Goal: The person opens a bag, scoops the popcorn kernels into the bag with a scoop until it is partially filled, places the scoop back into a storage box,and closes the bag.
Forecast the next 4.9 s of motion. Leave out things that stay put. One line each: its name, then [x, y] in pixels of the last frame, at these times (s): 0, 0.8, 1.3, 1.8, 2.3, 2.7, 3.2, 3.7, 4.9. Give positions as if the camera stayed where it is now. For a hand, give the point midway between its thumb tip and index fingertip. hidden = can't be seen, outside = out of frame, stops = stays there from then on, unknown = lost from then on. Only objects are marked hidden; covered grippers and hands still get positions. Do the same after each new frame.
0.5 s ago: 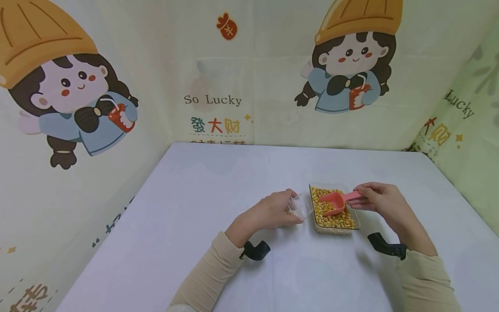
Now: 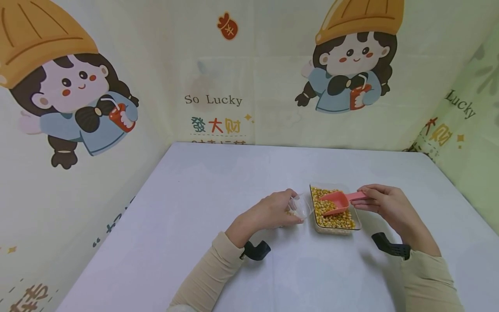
pink plastic scoop: [342, 201] [345, 200] [347, 196] [347, 193] [336, 192] [330, 193] [329, 193] [328, 193] [340, 189]
right hand: [363, 190] [370, 190] [373, 188] [372, 184] [362, 181] [355, 183] [354, 181] [354, 180] [370, 178]

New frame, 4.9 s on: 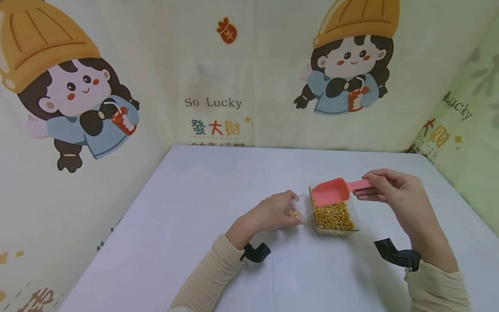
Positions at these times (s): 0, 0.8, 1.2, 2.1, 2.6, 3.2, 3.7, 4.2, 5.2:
pink plastic scoop: [338, 190] [352, 195] [356, 197] [352, 200] [349, 201] [346, 201] [344, 202] [341, 202] [339, 202]
right hand: [368, 178] [375, 181] [374, 183] [364, 189] [362, 189] [360, 189] stops

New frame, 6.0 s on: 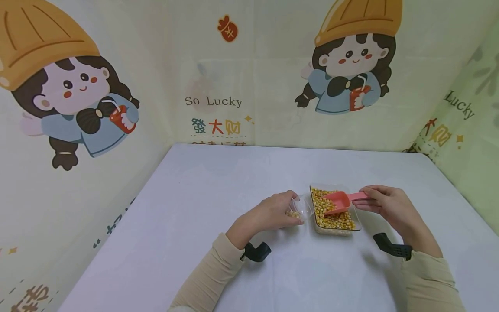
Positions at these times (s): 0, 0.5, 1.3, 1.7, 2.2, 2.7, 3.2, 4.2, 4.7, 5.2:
pink plastic scoop: [343, 201] [344, 201] [346, 198] [346, 196] [343, 195] [335, 195] [331, 194] [329, 194] [329, 194] [338, 189]
right hand: [365, 190] [367, 191] [371, 189] [372, 186] [367, 184] [358, 185] [356, 182] [354, 181] [354, 180] [368, 177]

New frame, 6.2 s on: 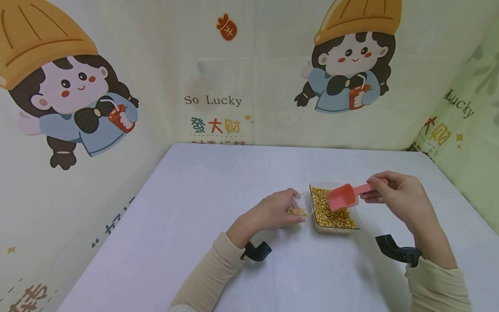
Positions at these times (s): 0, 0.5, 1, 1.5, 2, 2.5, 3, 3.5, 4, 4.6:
pink plastic scoop: [349, 195] [354, 195] [358, 196] [357, 200] [353, 204] [349, 205] [346, 203] [343, 202] [341, 199] [339, 199]
right hand: [371, 180] [373, 182] [374, 184] [369, 188] [363, 192] [361, 191] [362, 188] [360, 187] stops

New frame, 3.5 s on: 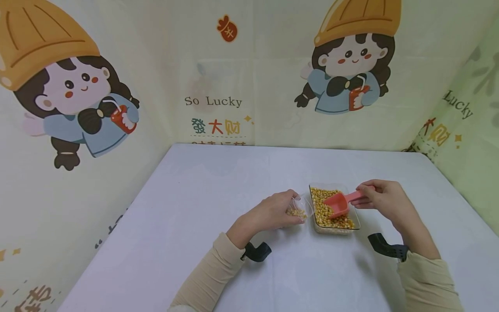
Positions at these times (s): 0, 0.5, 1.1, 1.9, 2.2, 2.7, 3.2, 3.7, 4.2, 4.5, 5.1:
pink plastic scoop: [343, 203] [341, 199] [339, 200] [339, 201] [341, 201] [343, 201] [344, 201] [344, 199] [344, 193] [342, 191] [335, 192]

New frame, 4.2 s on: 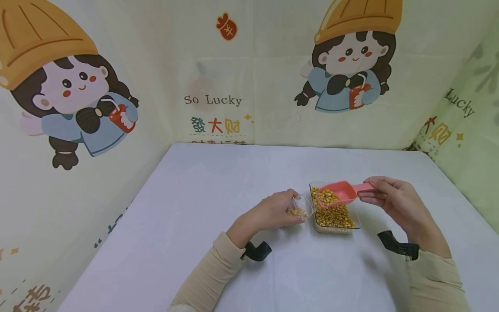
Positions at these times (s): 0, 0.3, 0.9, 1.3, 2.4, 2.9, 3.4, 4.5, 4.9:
pink plastic scoop: [345, 192] [343, 191] [335, 191] [329, 193] [326, 194] [326, 193] [336, 189] [348, 194] [350, 198]
right hand: [369, 183] [368, 181] [359, 180] [352, 182] [349, 180] [350, 180] [364, 177] [372, 180] [370, 182]

